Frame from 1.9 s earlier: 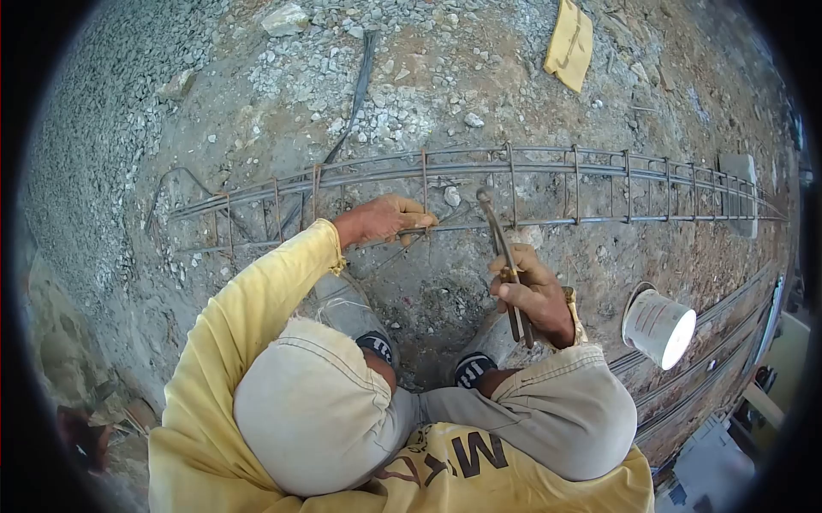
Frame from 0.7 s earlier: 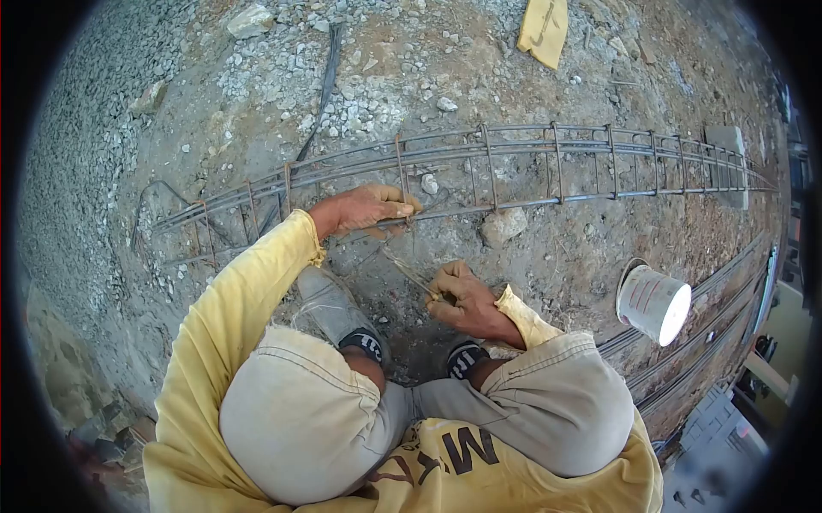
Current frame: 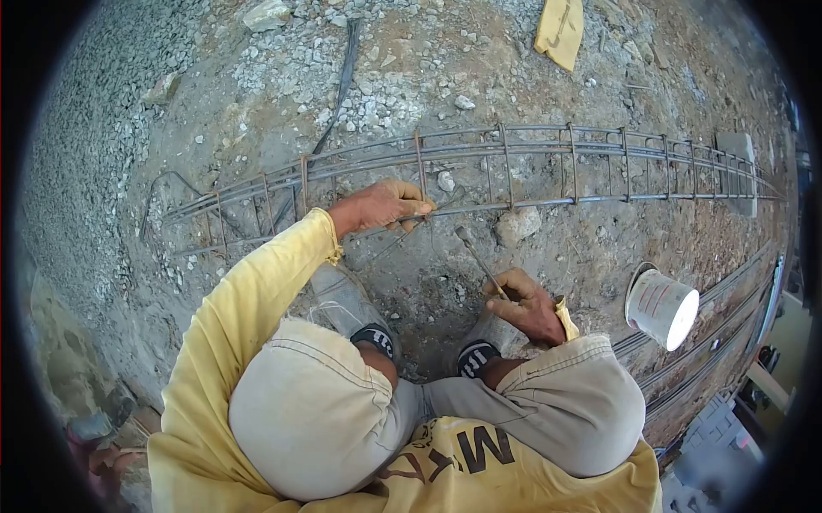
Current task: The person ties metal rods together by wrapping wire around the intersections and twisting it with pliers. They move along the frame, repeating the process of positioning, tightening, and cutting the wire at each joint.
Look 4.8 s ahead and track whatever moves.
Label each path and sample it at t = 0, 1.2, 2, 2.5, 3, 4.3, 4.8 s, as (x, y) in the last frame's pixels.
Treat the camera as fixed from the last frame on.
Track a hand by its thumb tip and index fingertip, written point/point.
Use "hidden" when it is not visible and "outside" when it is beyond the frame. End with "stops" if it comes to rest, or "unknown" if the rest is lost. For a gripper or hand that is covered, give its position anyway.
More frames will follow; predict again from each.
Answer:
metal pliers with yellow bands: (492, 280) (459, 264) (456, 276) (468, 267) (475, 261) (471, 270) (465, 278)
right hand: (491, 311)/(489, 291) (468, 284)/(468, 259) (460, 291)/(461, 309) (475, 296)/(489, 272) (485, 278)/(496, 273) (479, 296)/(490, 281) (478, 287)/(461, 309)

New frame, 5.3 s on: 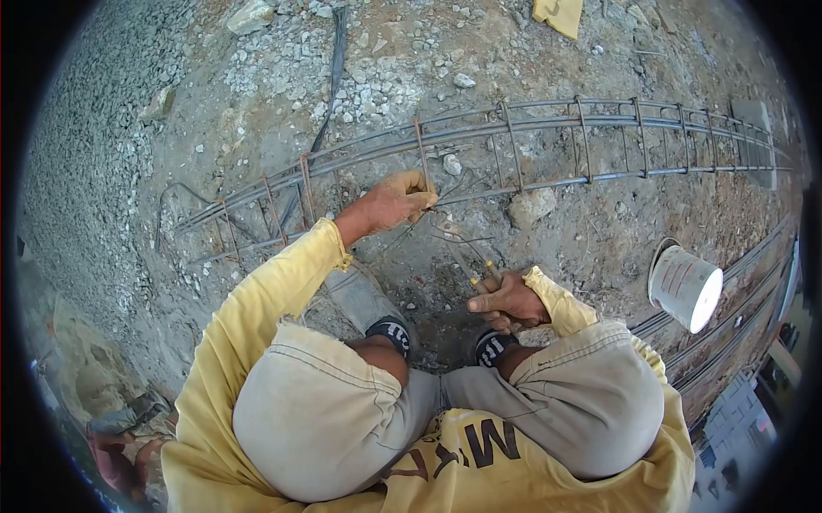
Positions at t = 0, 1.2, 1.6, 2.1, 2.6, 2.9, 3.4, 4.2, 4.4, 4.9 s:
left hand: (437, 199)/(431, 201) (437, 197)/(429, 200) (430, 254)/(425, 253) (446, 242)/(458, 227) (443, 229)/(455, 224) (443, 227)/(454, 227) (447, 230)/(453, 233) (453, 226)/(457, 231) (446, 226)/(449, 238) (450, 228)/(445, 251)
right hand: (471, 301)/(487, 311) (488, 271)/(469, 303) (469, 299)/(478, 299) (475, 284)/(460, 288) (486, 277)/(456, 277) (486, 271)/(454, 274) (472, 292)/(481, 303) (493, 281)/(511, 258) (487, 287)/(486, 289) (480, 282)/(462, 286)

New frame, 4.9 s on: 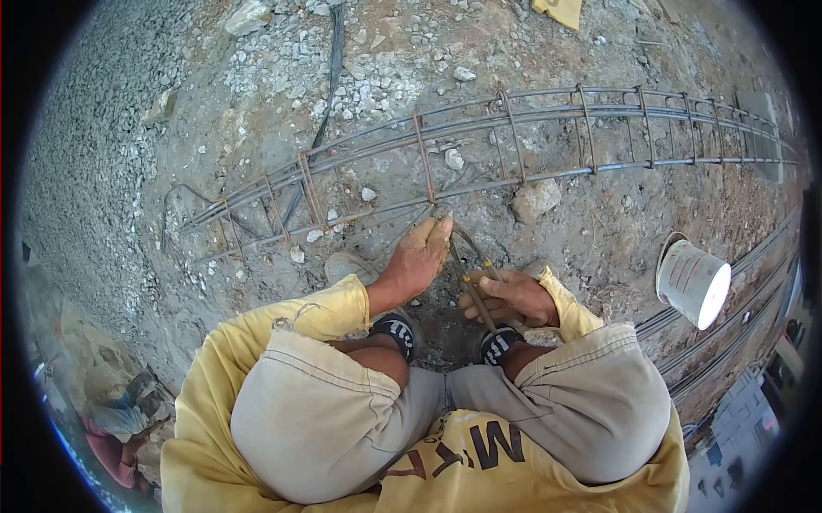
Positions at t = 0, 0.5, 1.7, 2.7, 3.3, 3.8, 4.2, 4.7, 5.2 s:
thin tie wire: (435, 209) (435, 208) (435, 208) (435, 209) (435, 208) (437, 208) (436, 208) (437, 207) (465, 229)
left hand: (450, 223)/(446, 247) (451, 229)/(441, 252) (463, 219)/(472, 226) (442, 225)/(453, 237) (441, 223)/(454, 234) (452, 220)/(462, 237) (464, 207)/(482, 227) (462, 214)/(474, 228) (474, 236)/(465, 247)
right hand: (482, 278)/(466, 283) (480, 278)/(472, 275) (499, 261)/(473, 297) (488, 280)/(483, 266) (490, 276)/(490, 252) (479, 276)/(484, 301) (488, 279)/(508, 252) (498, 254)/(490, 298) (484, 291)/(474, 280)

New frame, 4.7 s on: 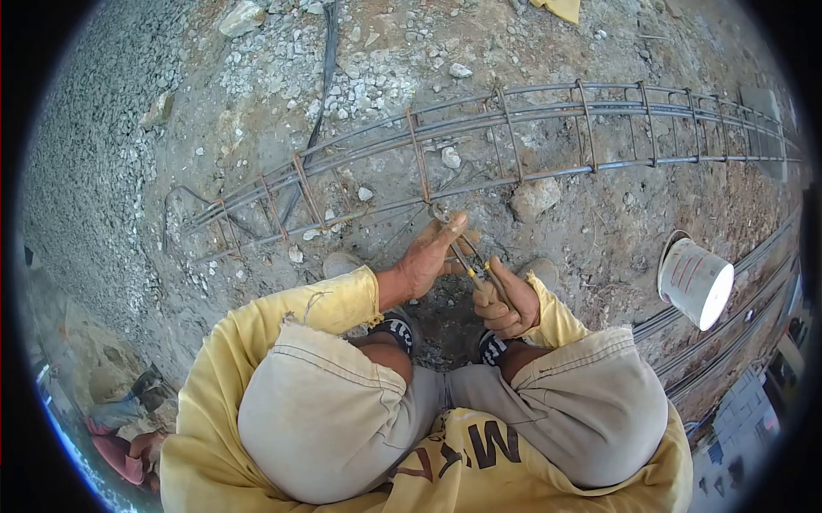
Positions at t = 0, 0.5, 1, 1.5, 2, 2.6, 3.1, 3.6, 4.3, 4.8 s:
metal pliers with yellow bands: (477, 265) (480, 263) (520, 211) stops
thin tie wire: (433, 208) (461, 229) (472, 184) (464, 165) (392, 119) (415, 110) (410, 93) (419, 95) (429, 101) (433, 102)
left hand: (458, 215)/(471, 229) (470, 237)/(461, 248) (466, 178)/(469, 216) (428, 126)/(456, 160) (347, 104)/(343, 133) (408, 106)/(403, 120) (412, 95)/(410, 101) (407, 102)/(405, 101) (411, 103)/(413, 100) (413, 105)/(421, 98)
right hand: (496, 255)/(486, 300) (480, 292)/(472, 281) (533, 234)/(551, 196) (502, 211)/(499, 200) (442, 142)/(451, 143) (437, 124)/(445, 123) (412, 80)/(419, 75) (428, 90)/(440, 86) (436, 95)/(456, 101) (454, 124)/(458, 114)

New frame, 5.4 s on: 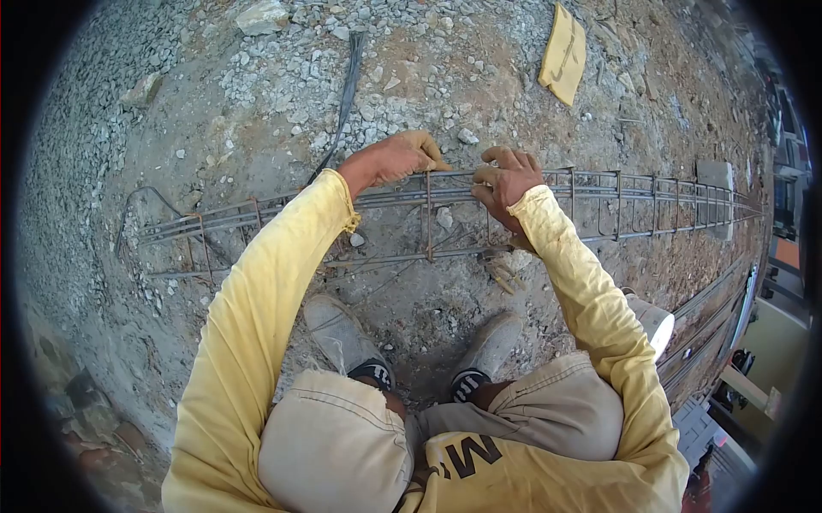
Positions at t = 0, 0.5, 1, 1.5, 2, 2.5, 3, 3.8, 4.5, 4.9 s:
thin tie wire: (456, 171) (450, 170) (440, 164) (433, 156) (427, 157) (426, 154) (419, 174) hidden hidden hidden
left hand: (429, 167)/(435, 161) (429, 168)/(436, 162) (431, 163)/(436, 156) (428, 155)/(434, 146) (422, 158)/(416, 143) (425, 165)/(418, 147) (425, 162)/(424, 160) (421, 162)/(413, 151) (439, 182)/(448, 186) (407, 183)/(429, 142)
right hand: (479, 191)/(479, 181) (464, 182)/(463, 170) (453, 177)/(455, 167) (438, 153)/(443, 150) (435, 160)/(440, 153) (432, 158)/(439, 155) (426, 183)/(431, 172) (460, 298)/(452, 286) (481, 280)/(481, 268) (502, 298)/(502, 281)

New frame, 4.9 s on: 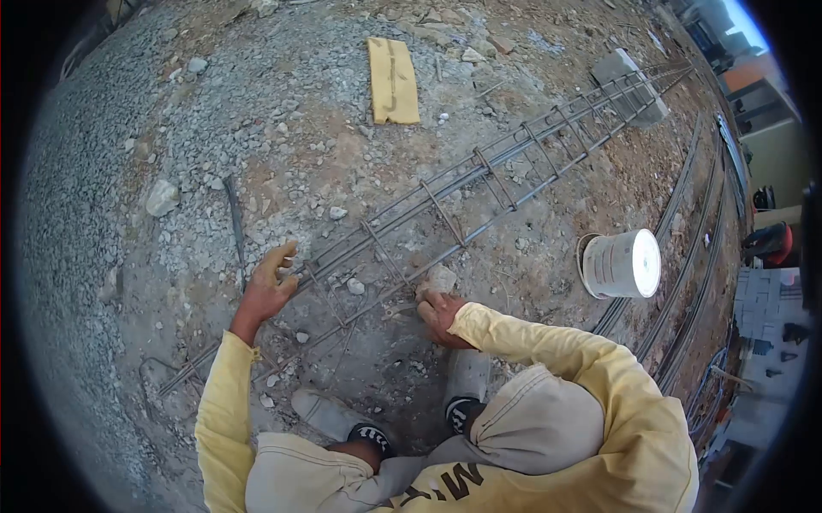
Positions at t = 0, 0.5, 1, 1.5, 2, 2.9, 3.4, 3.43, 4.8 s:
metal pliers with yellow bands: (414, 305) (429, 299) (333, 244) (317, 232) (315, 232) (340, 253) (334, 255) (334, 255) (337, 238)
left hand: (294, 281)/(293, 243) (304, 275)/(309, 255) stops
right hand: (433, 327)/(426, 313) (437, 323)/(430, 307) (359, 259)/(347, 250) (335, 239)/(324, 246) (323, 228)/(317, 220) (360, 258)/(332, 235) (323, 246)/(355, 258) (324, 250)/(355, 255) (329, 236)/(352, 220)

